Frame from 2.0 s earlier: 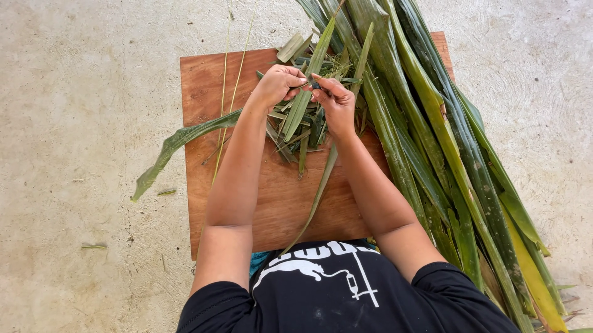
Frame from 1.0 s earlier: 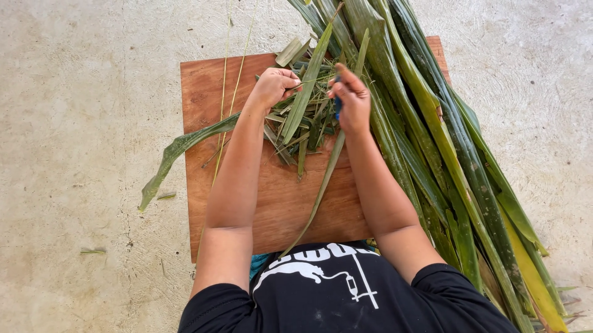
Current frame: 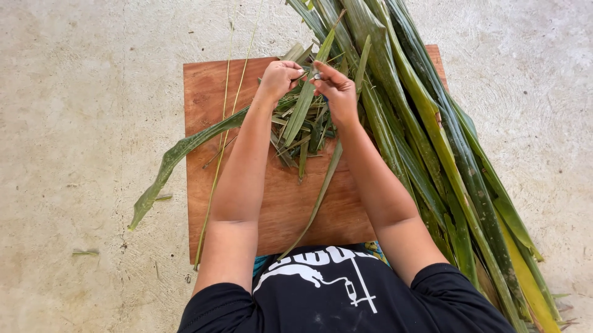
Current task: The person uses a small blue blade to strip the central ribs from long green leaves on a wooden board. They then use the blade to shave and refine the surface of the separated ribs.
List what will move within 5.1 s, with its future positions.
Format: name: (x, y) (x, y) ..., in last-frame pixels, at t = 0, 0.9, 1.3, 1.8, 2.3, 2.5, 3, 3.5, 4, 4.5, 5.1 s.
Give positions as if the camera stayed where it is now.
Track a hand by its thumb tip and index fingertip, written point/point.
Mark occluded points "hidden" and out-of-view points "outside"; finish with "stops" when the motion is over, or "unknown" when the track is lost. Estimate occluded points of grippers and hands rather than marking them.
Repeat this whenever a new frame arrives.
small blue blade: (322, 81) (328, 74) (330, 95) (308, 83) (335, 71) (327, 73) (341, 95) (311, 88) (329, 94) (326, 93) (327, 100)
long green leaf with partly bared rib: (211, 131) (217, 113) (220, 104) (214, 111) (216, 120) (219, 118) (214, 122) (214, 124) (215, 126) (211, 129) (214, 122)
left hand: (301, 69)/(304, 74) (305, 63)/(304, 60) (308, 69)/(308, 64) (297, 73)/(298, 68) (302, 82)/(302, 72) (299, 82)/(299, 71) (294, 73)/(294, 70) (298, 64)/(297, 67) (305, 75)/(305, 79) (301, 76)/(302, 81) (309, 76)/(308, 73)
right hand: (320, 79)/(321, 62) (325, 64)/(327, 48) (329, 69)/(327, 56) (311, 86)/(338, 56) (333, 77)/(365, 52) (329, 79)/(349, 57) (339, 75)/(348, 62) (310, 88)/(316, 71) (324, 79)/(327, 62) (322, 82)/(325, 68) (328, 79)/(326, 65)

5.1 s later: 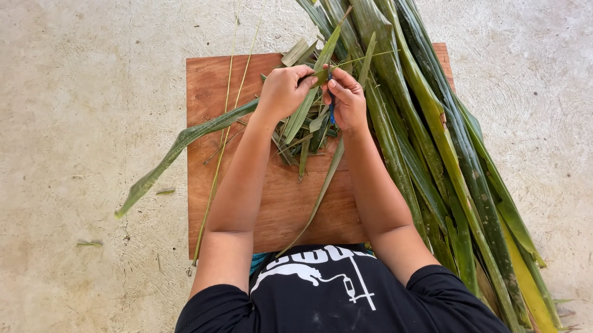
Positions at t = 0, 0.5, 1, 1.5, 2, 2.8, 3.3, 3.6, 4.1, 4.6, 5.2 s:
small blue blade: (332, 102) (332, 108) (325, 115) (324, 118) (321, 95) (308, 91) (345, 81) (337, 103) (321, 87) (309, 91) (354, 95)
left hand: (314, 77)/(313, 75) (282, 76)/(283, 76) (306, 88)/(309, 63) (301, 92)/(304, 80) (308, 93)/(310, 77) (292, 93)/(296, 81) (289, 91)/(294, 75) (289, 90)/(293, 72) (296, 93)/(300, 78) (291, 93)/(297, 76) (288, 94)/(295, 79)
right hand: (332, 81)/(331, 67) (331, 84)/(330, 68) (321, 89)/(318, 83) (315, 95)/(313, 81) (319, 91)/(317, 87) (309, 94)/(308, 91) (346, 80)/(346, 79) (337, 85)/(337, 82) (319, 88)/(320, 82) (313, 92)/(313, 86) (352, 77)/(354, 66)

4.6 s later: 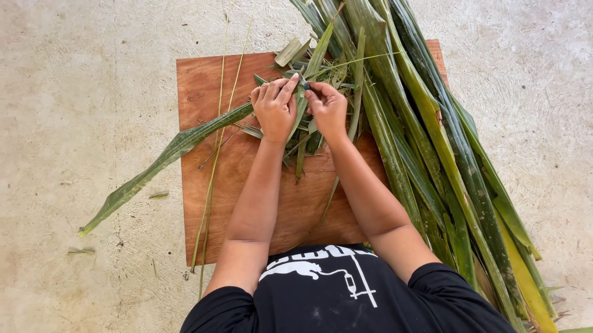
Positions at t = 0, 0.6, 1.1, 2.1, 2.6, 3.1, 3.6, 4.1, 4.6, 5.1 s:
small blue blade: (308, 87) (353, 90) (339, 85) (361, 88) (313, 91) (354, 92) (329, 108) (314, 94) (328, 100) (345, 97)
left hand: (290, 90)/(296, 73) (287, 91)/(294, 76) (287, 91)/(290, 84) (287, 88)/(286, 92) (288, 87)/(289, 92) (287, 91)/(289, 96) (278, 84)/(279, 76) (296, 84)/(295, 84) stops
right hand: (312, 88)/(311, 82) (350, 73)/(352, 61) (333, 80)/(336, 70) (361, 72)/(365, 63) (310, 96)/(310, 89) (355, 74)/(358, 63) (324, 90)/(323, 70) (314, 94)/(312, 76) (323, 87)/(323, 71) (346, 76)/(348, 61)

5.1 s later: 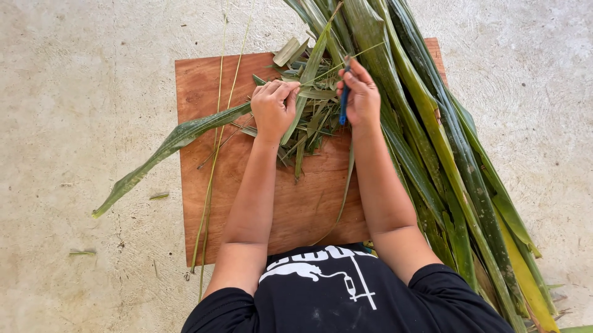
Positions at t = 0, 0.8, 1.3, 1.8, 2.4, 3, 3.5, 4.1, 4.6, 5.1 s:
small blue blade: (345, 95) (322, 111) (334, 101) (347, 100) (303, 95) (317, 113) (315, 107) (310, 85) (320, 102) (367, 90)
right hand: (345, 74)/(347, 59) (314, 89)/(313, 72) (327, 84)/(327, 69) (348, 73)/(349, 60) (302, 95)/(301, 80) (310, 93)/(307, 77) (306, 89)/(303, 74) (307, 86)/(304, 75) (314, 84)/(311, 75) (372, 63)/(375, 54)

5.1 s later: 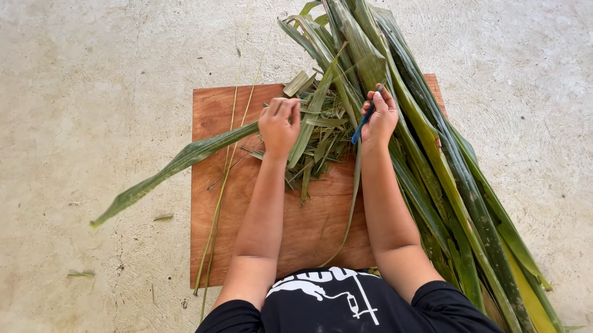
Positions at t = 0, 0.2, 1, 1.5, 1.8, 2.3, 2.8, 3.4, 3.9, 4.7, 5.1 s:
small blue blade: (365, 117) (332, 131) (333, 130) (322, 110) (326, 109) (315, 110) (337, 126) (328, 105) (307, 116) (315, 114) (310, 117)
right hand: (369, 94)/(372, 86) (333, 105)/(332, 89) (328, 108)/(327, 91) (320, 109)/(321, 97) (324, 107)/(323, 98) (315, 114)/(314, 100) (335, 103)/(331, 95) (328, 107)/(351, 92) (308, 120)/(328, 84) (315, 116)/(337, 80) (315, 116)/(332, 81)

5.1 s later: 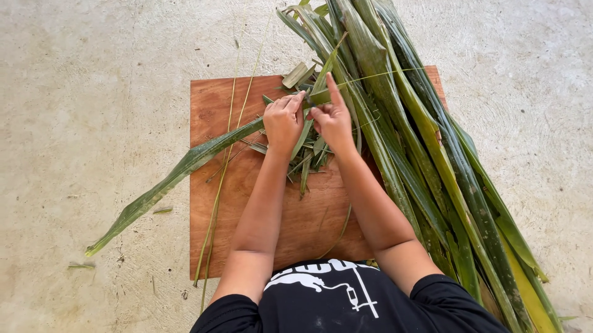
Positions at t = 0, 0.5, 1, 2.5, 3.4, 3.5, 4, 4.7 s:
small blue blade: (311, 109) (339, 100) (336, 100) (332, 132) (329, 105) (335, 103) (320, 103) (344, 107)
long green leaf with partly bared rib: (229, 139) (229, 140) (227, 138) (229, 129) (221, 127) (221, 127) (218, 129) (216, 128)
left hand: (300, 102)/(302, 92) (302, 104)/(306, 94) (295, 105)/(301, 94) (299, 106)/(304, 93) (299, 101)/(300, 100) (300, 101)/(299, 101) (298, 98)/(295, 99) (295, 103)/(292, 104)
right hand: (317, 108)/(335, 73) (341, 101)/(348, 75) (335, 99)/(359, 65) (326, 105)/(324, 103) (329, 100)/(328, 99) (336, 96)/(335, 93) (321, 105)/(321, 94) (340, 95)/(341, 86)

